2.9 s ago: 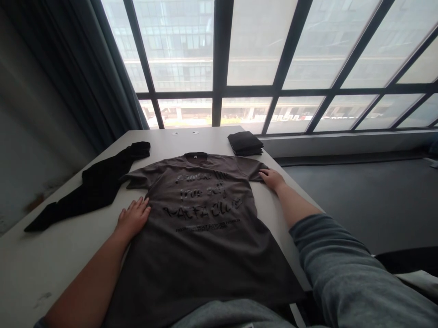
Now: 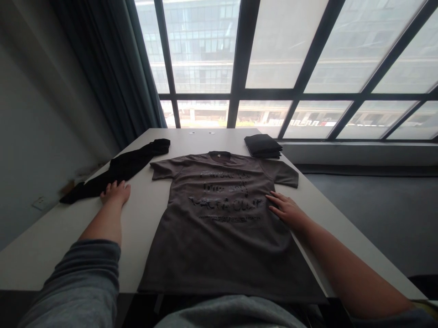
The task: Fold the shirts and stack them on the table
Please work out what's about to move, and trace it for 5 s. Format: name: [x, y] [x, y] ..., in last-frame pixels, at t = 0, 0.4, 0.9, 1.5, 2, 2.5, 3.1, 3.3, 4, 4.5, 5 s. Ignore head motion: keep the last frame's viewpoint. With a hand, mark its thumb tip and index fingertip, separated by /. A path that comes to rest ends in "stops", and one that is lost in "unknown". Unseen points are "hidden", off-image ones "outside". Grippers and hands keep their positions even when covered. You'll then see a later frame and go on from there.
gray-brown printed T-shirt: [222, 203] [222, 203] [224, 205] [226, 207] [226, 206] [228, 209] [229, 216] [228, 213] [222, 207] stops
left hand: [130, 185]/[125, 181] [154, 190]/[154, 184] [152, 296]/[168, 270] [135, 258]/[136, 253] [138, 277]/[149, 279] [138, 281]/[142, 281] [146, 293]/[154, 289] [187, 237]/[188, 236] [198, 199]/[195, 188] [216, 215]/[210, 200] [201, 181]/[197, 174]
right hand: [270, 206]/[265, 196] [270, 206]/[265, 196] [298, 297]/[276, 266] [329, 276]/[325, 281] [323, 299]/[306, 299] [323, 293]/[320, 297] [335, 326]/[327, 327] [287, 258]/[277, 253] [253, 196]/[262, 187] [240, 211]/[241, 198] [251, 179]/[253, 173]

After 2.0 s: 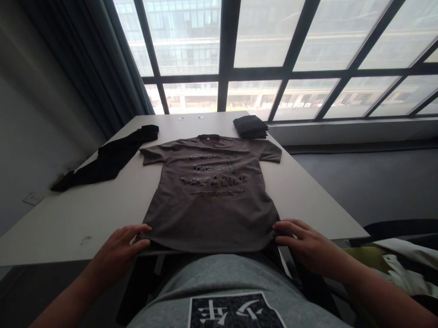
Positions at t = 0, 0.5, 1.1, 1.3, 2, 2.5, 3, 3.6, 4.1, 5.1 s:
gray-brown printed T-shirt: [213, 180] [214, 181] [214, 186] [214, 186] [212, 185] [213, 185] [213, 185] [213, 189] [215, 192] [217, 197]
left hand: [137, 243]/[147, 245] [136, 244]/[141, 245] [144, 252]/[151, 249] [178, 208]/[179, 208] [189, 179]/[186, 170] [206, 191]/[200, 179] [191, 163]/[187, 158] [190, 153]/[186, 149] [191, 151]/[187, 146] [188, 149]/[186, 147]
right hand: [290, 242]/[277, 245] [289, 236]/[287, 240] [296, 257]/[290, 259] [263, 215]/[256, 213] [240, 172]/[249, 165] [227, 186]/[229, 175] [238, 158]/[241, 153] [236, 151]/[239, 147] [235, 145]/[239, 142] [240, 138]/[241, 136]

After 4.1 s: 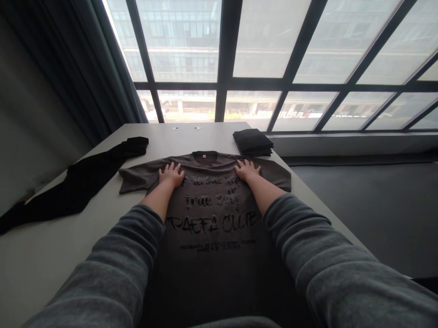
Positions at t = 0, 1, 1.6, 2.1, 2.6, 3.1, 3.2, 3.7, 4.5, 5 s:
gray-brown printed T-shirt: [211, 221] [214, 229] [213, 225] [212, 231] stops
left hand: [184, 171]/[179, 164] [181, 168]/[178, 165] [183, 165]/[180, 160] [184, 160]/[178, 155] [184, 159]/[178, 154] [169, 161]/[165, 155] [164, 165]/[161, 160] [154, 162]/[150, 158] [191, 157]/[185, 152] [202, 159]/[198, 153]
right hand: [236, 164]/[240, 160] [241, 155]/[243, 153] [229, 162]/[234, 156] [228, 159]/[234, 154] stops

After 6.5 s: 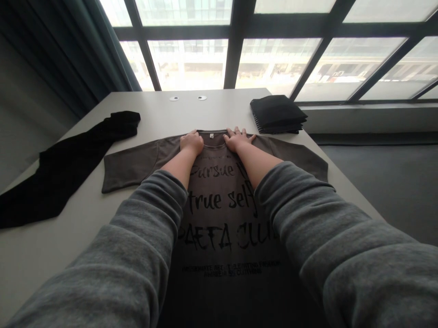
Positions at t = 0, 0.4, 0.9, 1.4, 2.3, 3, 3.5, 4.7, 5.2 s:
gray-brown printed T-shirt: [222, 235] [222, 233] [222, 233] [217, 232] [222, 229] [216, 228] [216, 225] [225, 227] [223, 226]
left hand: [200, 136]/[200, 134] [203, 137]/[198, 130] [204, 137]/[198, 129] [206, 145]/[196, 136] [200, 141]/[192, 134] [191, 143]/[185, 137] [130, 166]/[123, 156] [125, 164]/[112, 159] [120, 164]/[105, 161]
right hand: [223, 134]/[228, 128] [222, 136]/[223, 130] [218, 151]/[220, 141] [221, 146]/[226, 138] [248, 143]/[249, 136] [274, 145]/[275, 140] [274, 146]/[277, 139] [247, 141]/[252, 134] [246, 141]/[251, 134]

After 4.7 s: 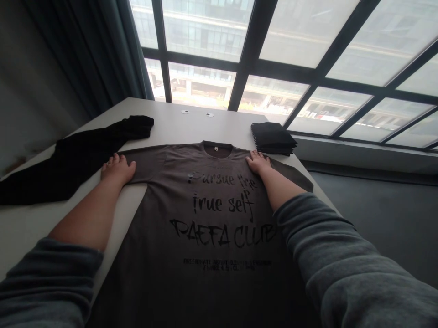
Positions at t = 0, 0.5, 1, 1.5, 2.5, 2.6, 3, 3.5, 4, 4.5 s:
left hand: [134, 161]/[122, 155] [131, 161]/[116, 156] [136, 146]/[125, 136] [186, 154]/[181, 143] [152, 181]/[154, 169] [141, 185]/[143, 174] [134, 193]/[137, 181] stops
right hand: [246, 156]/[251, 151] [246, 156]/[250, 151] [245, 155]/[248, 151] [245, 155]/[248, 151] [246, 156]/[248, 152] [247, 155]/[248, 154] [242, 155]/[244, 156] [245, 155]/[250, 151] [257, 159]/[260, 156] [282, 166]/[286, 164]

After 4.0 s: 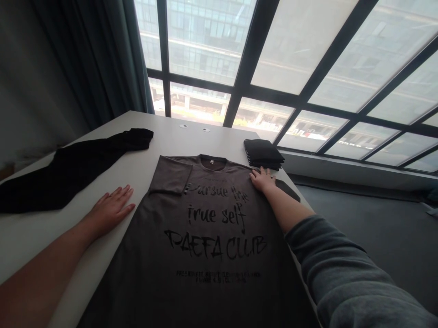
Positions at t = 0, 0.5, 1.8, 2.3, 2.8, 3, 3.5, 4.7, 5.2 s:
right hand: [250, 173]/[253, 170] [273, 180]/[277, 178] [291, 190]/[292, 183] [287, 191]/[293, 190] unknown

